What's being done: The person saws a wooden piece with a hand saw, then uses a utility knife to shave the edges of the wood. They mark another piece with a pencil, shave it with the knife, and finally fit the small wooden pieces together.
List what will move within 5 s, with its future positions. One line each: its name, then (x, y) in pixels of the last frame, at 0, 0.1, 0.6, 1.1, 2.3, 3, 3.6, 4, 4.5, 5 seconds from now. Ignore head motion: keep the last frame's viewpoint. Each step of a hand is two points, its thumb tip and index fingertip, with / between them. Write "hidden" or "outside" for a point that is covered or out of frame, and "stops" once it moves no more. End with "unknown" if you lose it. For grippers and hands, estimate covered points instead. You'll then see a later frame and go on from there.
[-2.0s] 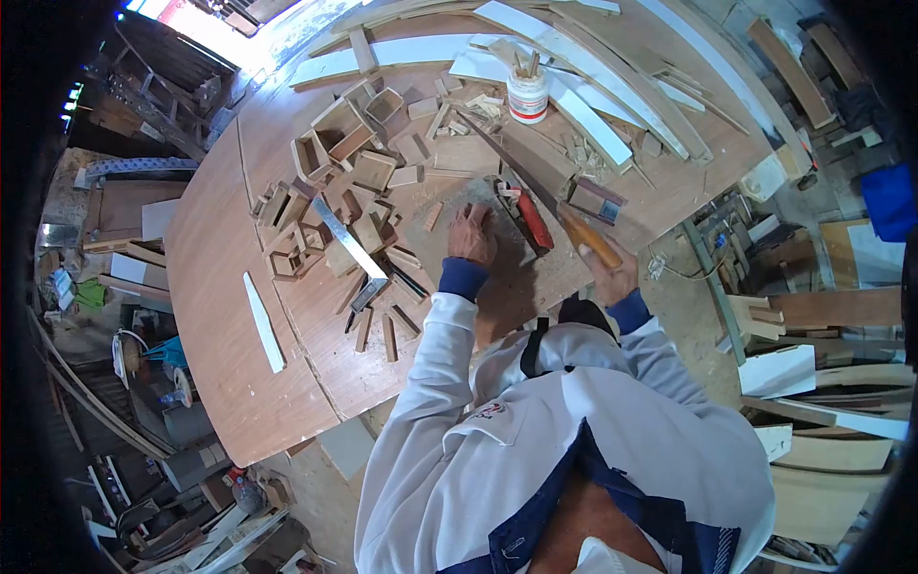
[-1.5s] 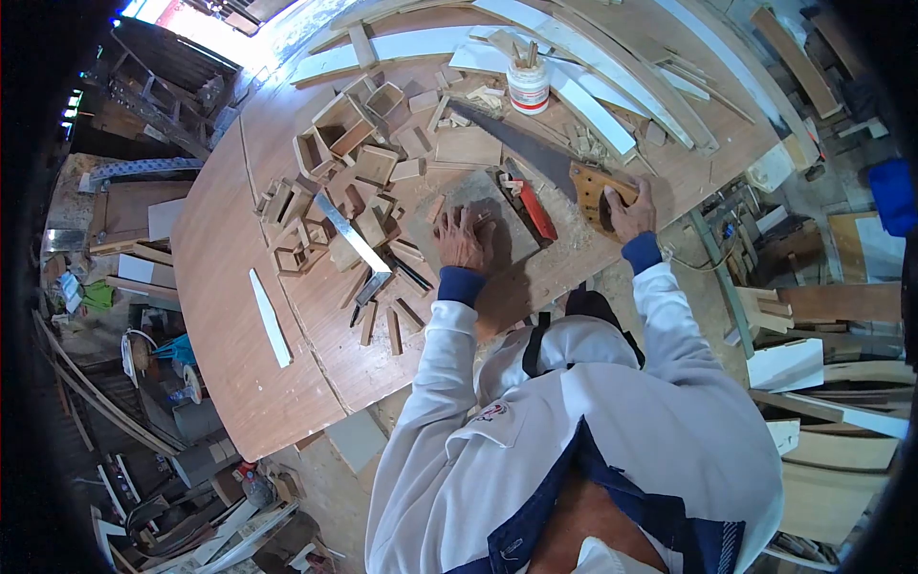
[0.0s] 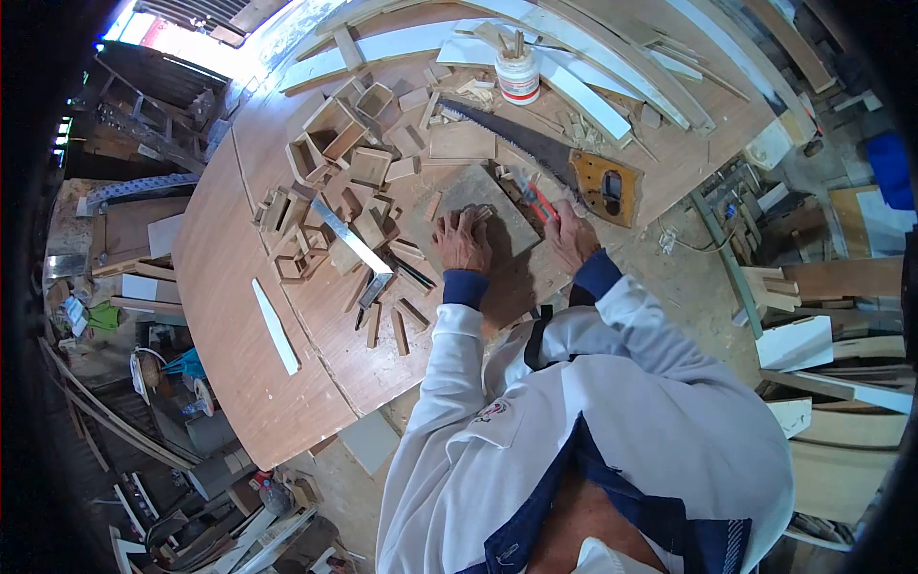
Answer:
red utility knife: (539, 202) (535, 214) (511, 226) (516, 235) (503, 227) (506, 230) (495, 235) (521, 226) (481, 232) (484, 222)
longer pale wooden strip: (483, 214) (483, 214) (480, 211) (484, 212) (480, 216) (473, 221) (470, 221) (473, 220) (466, 229) (466, 229)
left hand: (483, 225)/(476, 208) (483, 224)/(473, 207) (483, 223)/(479, 212) (481, 224)/(483, 213) (478, 228)/(477, 221) (469, 233)/(466, 222) (469, 232)/(466, 220) (471, 232)/(463, 214) (410, 263)/(397, 258) (412, 230)/(400, 221)
right hand: (548, 218)/(558, 209) (544, 232)/(552, 222) (529, 259)/(518, 217) (535, 276)/(527, 233) (526, 265)/(511, 223) (527, 266)/(519, 228) (523, 266)/(507, 229) (536, 244)/(536, 226) (493, 239)/(500, 227) (493, 238)/(505, 224)

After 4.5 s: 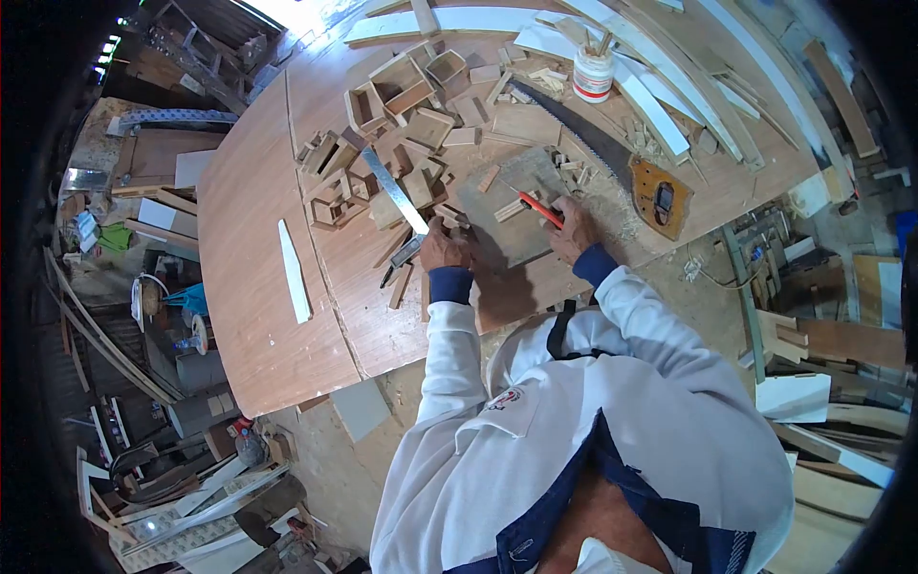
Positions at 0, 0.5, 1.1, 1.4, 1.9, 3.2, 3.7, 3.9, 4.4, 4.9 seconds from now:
red utility knife: (541, 210) (547, 200) (588, 175) (604, 174) (607, 172) (605, 187) stops
longer pale wooden strip: (514, 208) (514, 208) (514, 208) (514, 208) (514, 208) (518, 204) (534, 189) (514, 191) (503, 195) (502, 194)
small thin wooden piece: hidden hidden hidden hidden hidden (486, 199) (500, 203) stops
left hand: (454, 229)/(442, 222) (464, 197)/(453, 185) (513, 119)/(501, 97) (525, 107)/(507, 80) (524, 106)/(501, 79) (480, 210)/(453, 187) (492, 217)/(470, 191) stops
right hand: (544, 222)/(553, 212) (545, 220)/(559, 210) (574, 195)/(579, 196) (601, 210)/(606, 201) (612, 210)/(619, 197) (538, 210)/(535, 196) (550, 193)/(548, 184) (533, 188)/(526, 179) (523, 186)/(509, 180) (519, 189)/(508, 181)

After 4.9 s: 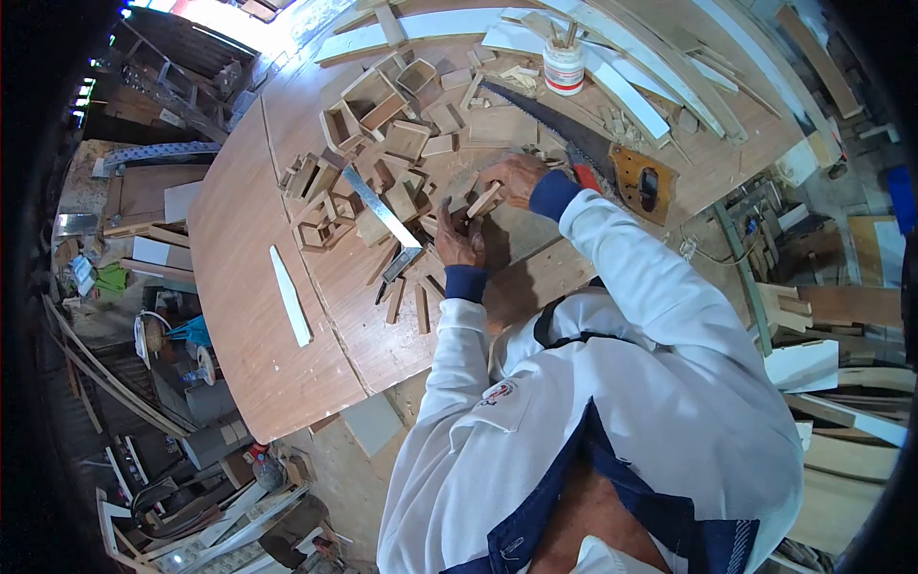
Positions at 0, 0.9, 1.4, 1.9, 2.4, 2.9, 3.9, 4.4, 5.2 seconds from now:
longer pale wooden strip: (485, 198) (502, 176) hidden hidden hidden hidden hidden hidden (511, 194)
short tan wooden piece: (468, 184) (468, 184) (468, 184) (473, 194) (479, 211) (483, 209) (487, 205) (485, 204) (490, 211)
left hand: (477, 221)/(449, 199) (478, 221)/(450, 202) (481, 224)/(451, 204) (478, 222)/(448, 203) (480, 221)/(457, 201) (480, 221)/(474, 209) (478, 210)/(477, 202) (482, 211)/(477, 200) (488, 218)/(483, 207)
right hand: (500, 192)/(488, 185) (518, 184)/(514, 173) (478, 182)/(470, 176) (482, 197)/(473, 185) (491, 203)/(477, 201) (494, 207)/(485, 200) (497, 201)/(490, 195) (500, 205)/(491, 196) (505, 212)/(496, 206)

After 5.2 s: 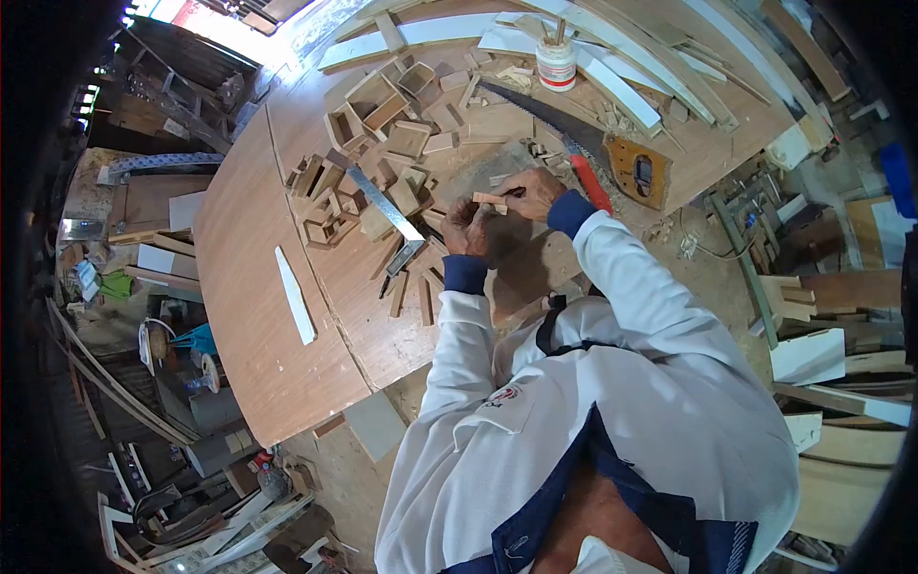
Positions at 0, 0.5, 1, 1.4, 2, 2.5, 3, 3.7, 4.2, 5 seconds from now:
left hand: (488, 206)/(483, 196) (491, 205)/(488, 196) (492, 210)/(488, 199) (490, 219)/(478, 203) (487, 222)/(477, 205) (485, 221)/(486, 208) (485, 217)/(487, 206) (488, 212)/(487, 204) (490, 216)/(491, 207) (485, 226)/(478, 215)
right hand: (504, 199)/(495, 194) (506, 199)/(500, 192) (513, 202)/(500, 193) (515, 208)/(506, 205) (509, 211)/(502, 208) (514, 216)/(500, 193) (513, 216)/(503, 198) (514, 211)/(510, 198) (516, 213)/(510, 201) (510, 215)/(510, 207)

